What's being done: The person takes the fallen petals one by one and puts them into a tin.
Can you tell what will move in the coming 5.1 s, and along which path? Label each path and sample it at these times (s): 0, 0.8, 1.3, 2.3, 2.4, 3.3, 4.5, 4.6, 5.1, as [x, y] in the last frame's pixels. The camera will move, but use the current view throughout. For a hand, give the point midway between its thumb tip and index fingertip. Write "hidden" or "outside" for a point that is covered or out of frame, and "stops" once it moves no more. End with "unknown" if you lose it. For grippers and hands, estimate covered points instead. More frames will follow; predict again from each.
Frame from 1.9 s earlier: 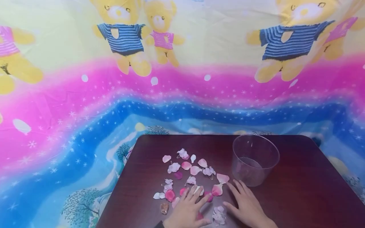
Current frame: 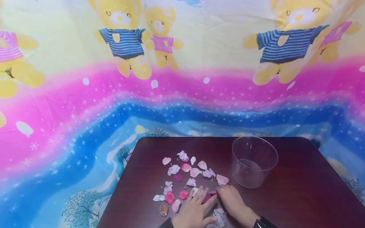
pink and cream rose petal: [213, 193] [219, 175] [237, 154] [245, 163] stops
left hand: [217, 208] [224, 197] [238, 197] [238, 200] [237, 199] [217, 187] [198, 194] [195, 193] [174, 192]
right hand: [219, 196] [227, 178] [243, 158] [249, 158] [248, 158] [216, 179] [206, 197] [204, 197] [193, 194]

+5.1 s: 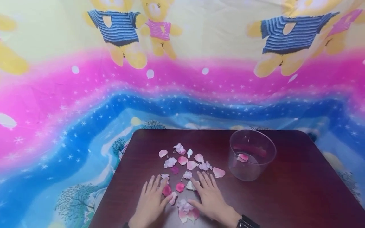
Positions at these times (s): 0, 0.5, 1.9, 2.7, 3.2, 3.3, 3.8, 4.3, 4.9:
small white lobed petal: [155, 192] [155, 192] [158, 186] [172, 177] hidden hidden hidden [179, 187] [187, 186]
left hand: [170, 186] [159, 186] [153, 186] [165, 186] [177, 183] [178, 183] [179, 186] [178, 184] [183, 185]
right hand: [189, 189] [176, 192] [176, 191] [175, 176] [176, 181] [178, 181] [178, 183] [181, 184] [186, 184]

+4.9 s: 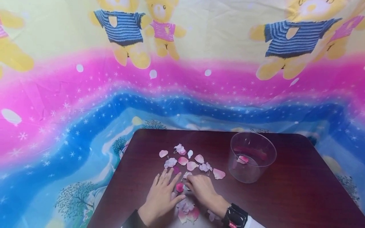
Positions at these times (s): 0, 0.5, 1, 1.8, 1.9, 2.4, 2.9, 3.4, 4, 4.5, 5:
small white lobed petal: [187, 186] [203, 180] [219, 172] [247, 149] [243, 157] [239, 169] stops
left hand: [183, 185] [195, 184] [218, 188] [228, 193] [228, 193] [227, 193] [215, 186] [200, 184] [203, 186] [211, 195] [213, 197]
right hand: [187, 185] [205, 178] [224, 167] [250, 150] [247, 152] [241, 153] [218, 168] [212, 177] [210, 180] [212, 179] [216, 177]

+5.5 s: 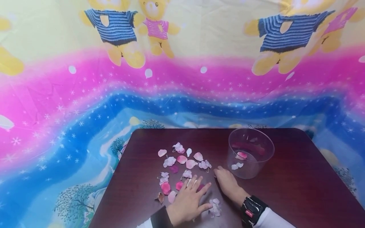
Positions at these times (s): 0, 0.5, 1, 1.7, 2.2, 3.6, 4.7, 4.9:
pale pink rose petal: hidden hidden hidden [217, 166] [220, 162] hidden [251, 161] [251, 161]
right hand: [216, 177] [216, 177] [216, 177] [220, 168] [222, 163] [244, 151] [209, 171] [204, 176]

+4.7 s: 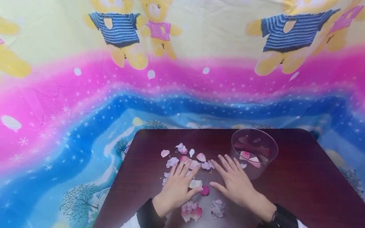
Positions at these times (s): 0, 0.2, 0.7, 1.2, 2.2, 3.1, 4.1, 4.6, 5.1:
ruffled lilac blossom: [172, 162] [172, 162] [172, 162] [172, 162] [172, 162] [177, 155] hidden hidden [199, 164]
left hand: [201, 177] [196, 177] [194, 175] [183, 167] [180, 166] [179, 160] [196, 165] stops
right hand: [212, 172] [207, 177] [205, 178] [198, 171] [189, 169] [191, 166] [194, 165] [195, 165] [203, 164]

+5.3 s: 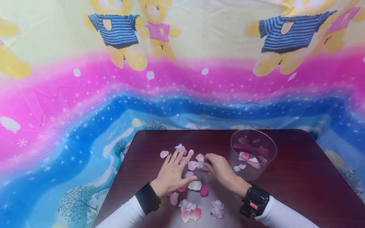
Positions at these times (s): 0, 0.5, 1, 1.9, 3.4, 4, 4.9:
ruffled lilac blossom: [201, 164] [203, 161] [225, 148] [241, 160] stops
left hand: [194, 164] [199, 166] [214, 171] [220, 176] [198, 168] [201, 172] [202, 174]
right hand: [204, 165] [208, 161] [230, 148] [243, 148] [209, 171] [205, 166] [206, 169]

